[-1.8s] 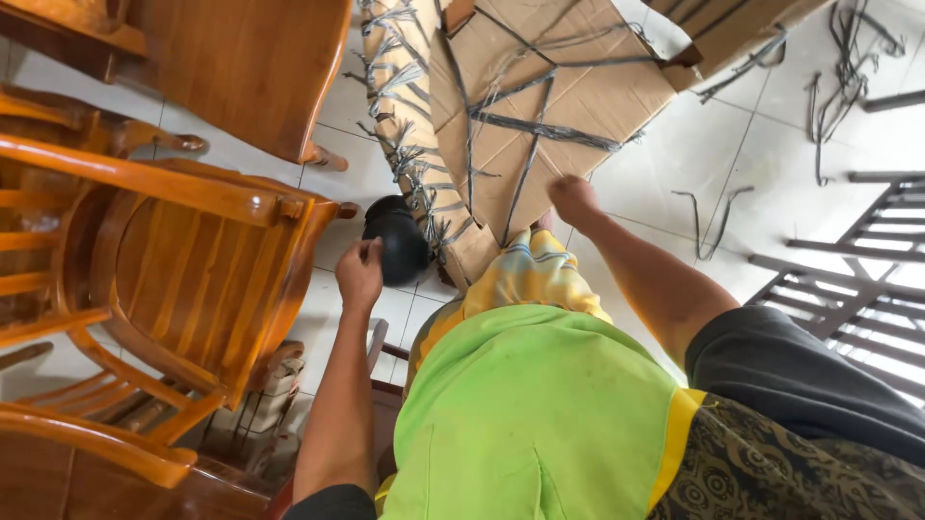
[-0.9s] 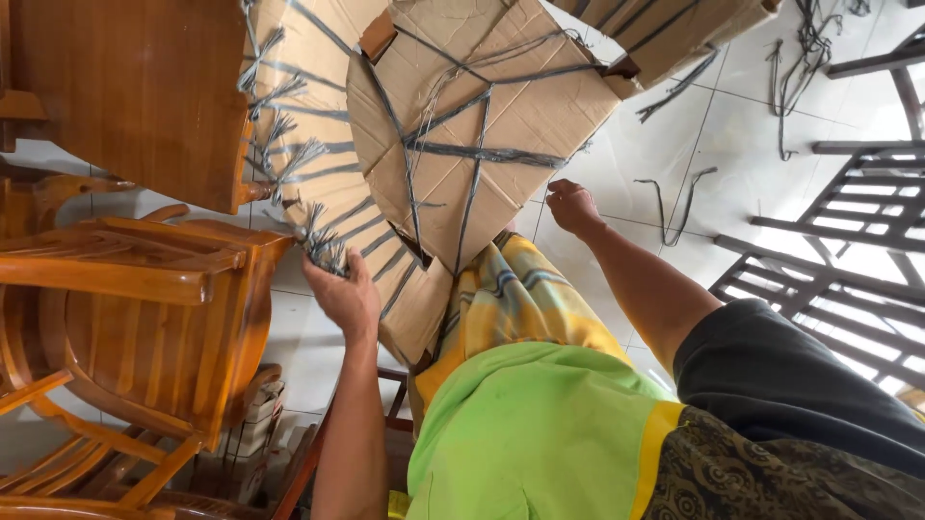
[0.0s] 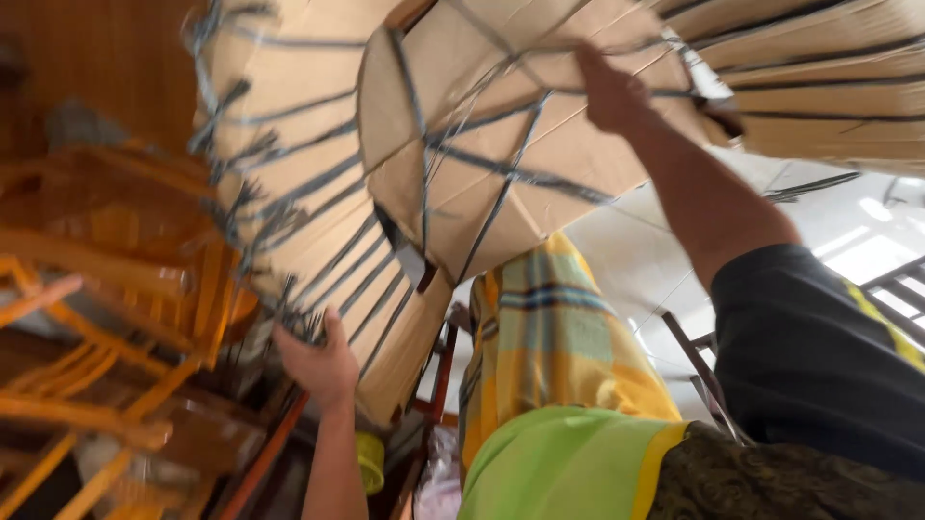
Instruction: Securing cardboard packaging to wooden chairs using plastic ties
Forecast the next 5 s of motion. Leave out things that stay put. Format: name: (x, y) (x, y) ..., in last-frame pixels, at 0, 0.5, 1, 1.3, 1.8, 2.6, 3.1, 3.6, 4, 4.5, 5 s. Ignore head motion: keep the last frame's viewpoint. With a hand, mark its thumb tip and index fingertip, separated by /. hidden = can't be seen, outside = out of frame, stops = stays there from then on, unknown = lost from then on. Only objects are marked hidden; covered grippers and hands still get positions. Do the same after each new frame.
cardboard-wrapped chair with many ties: (462, 116) (448, 151) (460, 149) stops
gray plastic tie: (506, 65) (521, 154) (438, 343) (422, 354) (405, 419) (312, 469) (298, 471) (317, 474) outside outside outside
left hand: (326, 310)/(277, 320) (311, 342)/(265, 317) (430, 374)/(443, 370) (359, 423)/(376, 420) (371, 435)/(377, 433) (218, 480)/(261, 478) (163, 488)/(206, 482) outside/(233, 517) outside/(288, 517) outside/(276, 492) outside
right hand: (599, 100)/(580, 47) (552, 171)/(540, 137) (464, 347)/(440, 301) (483, 331)/(472, 285) (404, 426)/(411, 373) (377, 471)/(375, 465) (395, 465)/(395, 456) (429, 438)/(426, 417) outside outside outside

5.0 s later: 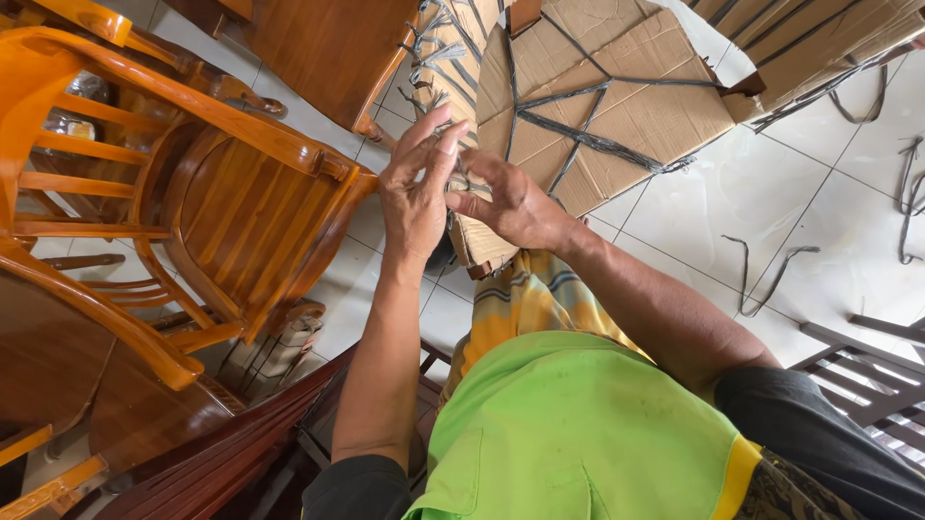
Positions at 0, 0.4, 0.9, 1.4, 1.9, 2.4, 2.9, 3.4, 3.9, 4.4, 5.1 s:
cardboard-wrapped chair with many ties: (556, 87) (556, 87) (556, 87) (556, 87) (578, 62) (574, 64) (588, 65) stops
gray plastic tie: (455, 173) (446, 149) (433, 150) (459, 98) (547, 48) (526, 43) (509, 38) (495, 34) (469, 19) outside outside
left hand: (454, 138)/(467, 119) (387, 127)/(406, 121) (399, 124)/(408, 139) (421, 76)/(427, 87) (431, 53)/(396, 48) (426, 52)/(399, 55) (377, 57)/(406, 89) (465, 14)/(482, 47) outside outside outside
right hand: (437, 200)/(431, 165) (489, 157)/(487, 169) (467, 166)/(451, 164) (500, 103)/(494, 105) (553, 47)/(549, 53) (522, 64)/(519, 62) (516, 72)/(513, 72) (565, 75)/(563, 76) (550, 71)/(548, 72) (536, 53)/(534, 55) outside

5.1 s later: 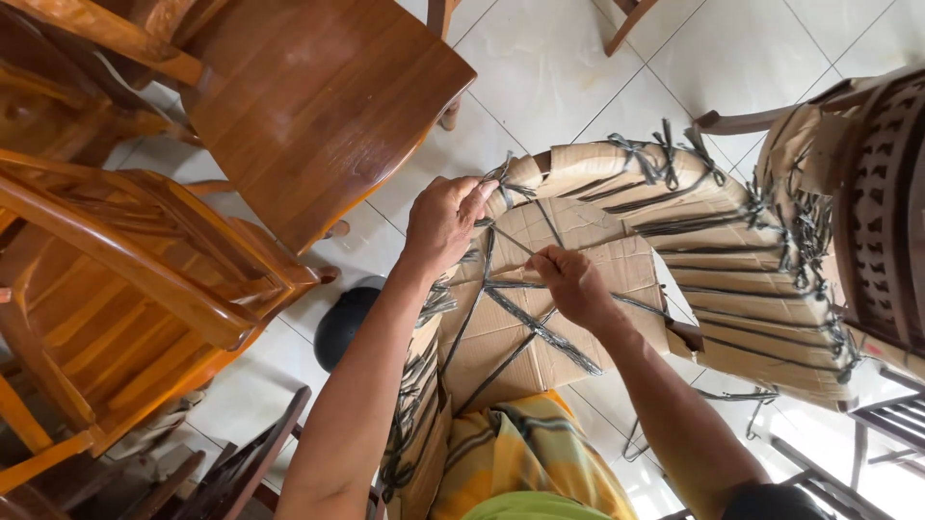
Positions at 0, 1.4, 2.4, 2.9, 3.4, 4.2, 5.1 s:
gray plastic tie: (509, 237) (493, 211) (485, 211) (473, 209) (470, 214) stops
left hand: (491, 183)/(492, 187) (498, 214)/(489, 248) (485, 204)/(481, 228) (473, 191)/(460, 210) (474, 185)/(458, 200) (471, 232)/(465, 223) (429, 196)/(419, 220)
right hand: (532, 258)/(525, 267) (507, 219)/(503, 218) (487, 232)/(494, 184) (475, 228)/(472, 225) (472, 232)/(467, 238) (479, 226)/(475, 223) (513, 236)/(515, 245)

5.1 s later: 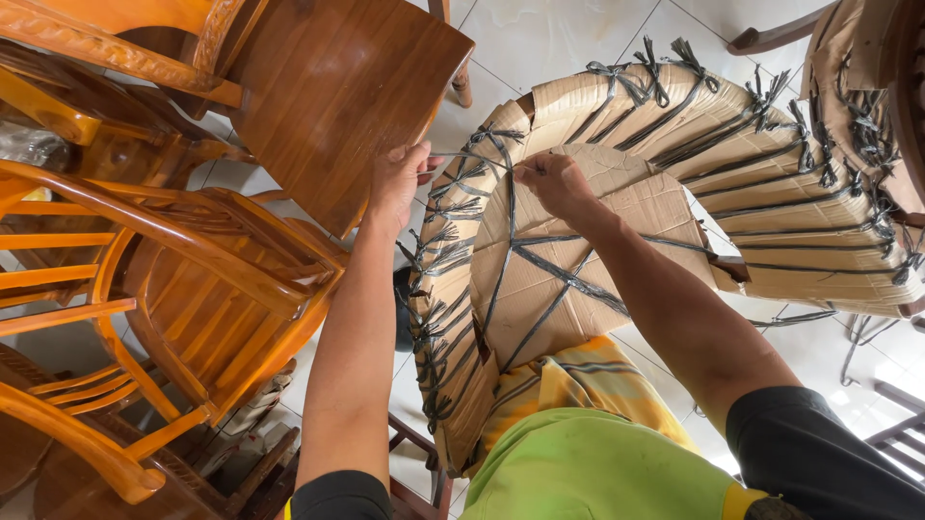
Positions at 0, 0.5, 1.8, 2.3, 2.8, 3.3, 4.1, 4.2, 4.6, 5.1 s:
cardboard-wrapped chair with many ties: (585, 224) (585, 224) (585, 224) (585, 224) (585, 224) (585, 224) (585, 224) (585, 224) (585, 224) (569, 235)
gray plastic tie: (470, 159) (502, 152) (467, 142) (468, 144) (469, 155) (468, 159) (473, 167) (471, 168) (482, 171) (482, 171)
left hand: (430, 144)/(424, 167) (492, 146)/(489, 155) (458, 140)/(453, 117) (465, 149)/(457, 123) (455, 154)/(457, 125) (466, 166)/(465, 155) (445, 161)/(442, 165) (443, 161)/(441, 167) (429, 221)/(397, 202) (419, 330)/(392, 323)
right hand: (516, 171)/(519, 180) (523, 152)/(523, 165) (466, 140)/(466, 142) (481, 141)/(473, 141) (478, 151)/(474, 163) (476, 156)/(469, 161) (494, 172)/(491, 171) (494, 173)/(490, 175) (555, 239)/(547, 240) (651, 380)/(651, 373)

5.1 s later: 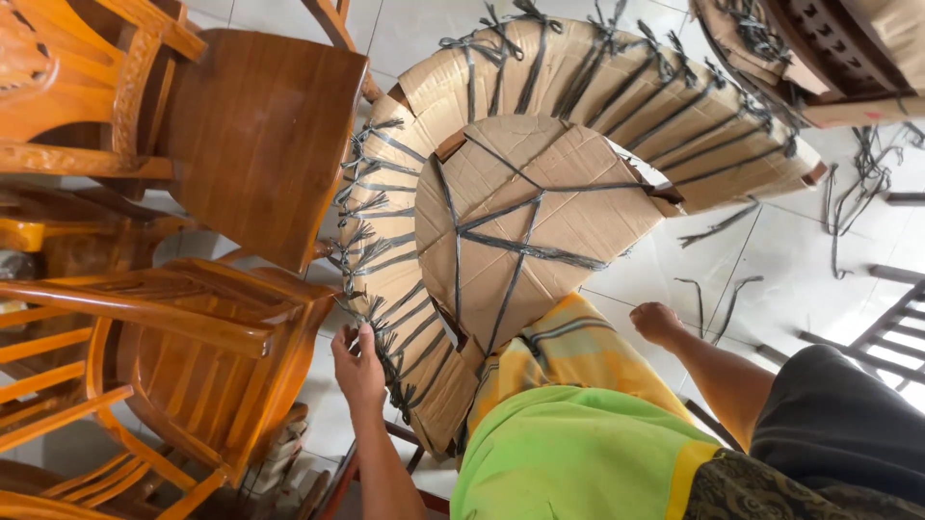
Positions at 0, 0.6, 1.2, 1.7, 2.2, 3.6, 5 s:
cardboard-wrapped chair with many ties: (491, 202) (509, 233) (519, 221) (532, 197) stops
cardboard-wrapped chair with untied backrest: (817, 51) (817, 51) (817, 51) (817, 51) (817, 51) outside outside
left hand: (367, 327)/(345, 330) (422, 404)/(373, 396) (494, 397)/(462, 383) (776, 294)/(771, 288) outside outside/(887, 27) (923, 37)/(860, 43)
right hand: (630, 322)/(629, 316) (632, 396)/(623, 393) (713, 382)/(700, 375) (834, 368)/(818, 363) (831, 379)/(819, 378) outside outside

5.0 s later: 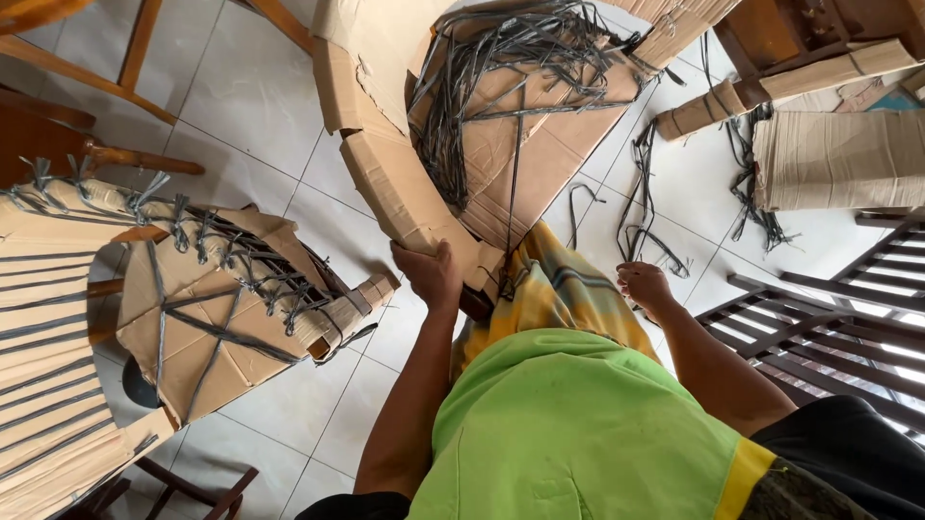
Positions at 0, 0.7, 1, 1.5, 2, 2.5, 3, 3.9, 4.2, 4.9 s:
cardboard-wrapped chair with untied backrest: (491, 108) (496, 44) (482, 30) (470, 33) (484, 23) (495, 36) (467, 66) stops
gray plastic tie: hidden hidden hidden (461, 115) (452, 77) (462, 42) (427, 154) (431, 197) (410, 196) (420, 204)
left hand: (442, 245)/(392, 240) (414, 203)/(377, 205) (416, 202)/(380, 208) (420, 213)/(382, 216) (415, 208)/(381, 213) (403, 195)/(360, 195) (416, 130)/(423, 123) (418, 197)/(413, 193) (410, 198)/(407, 188) (350, 248)/(360, 251)
right hand: (622, 272)/(620, 271) (560, 156)/(560, 161) (511, 115)/(508, 116) (471, 134)/(462, 126) (467, 82)/(449, 81) (510, 11)/(471, 17) (481, 137)/(450, 153) (409, 163)/(425, 191) (414, 206)/(423, 220) (494, 167)/(491, 183)

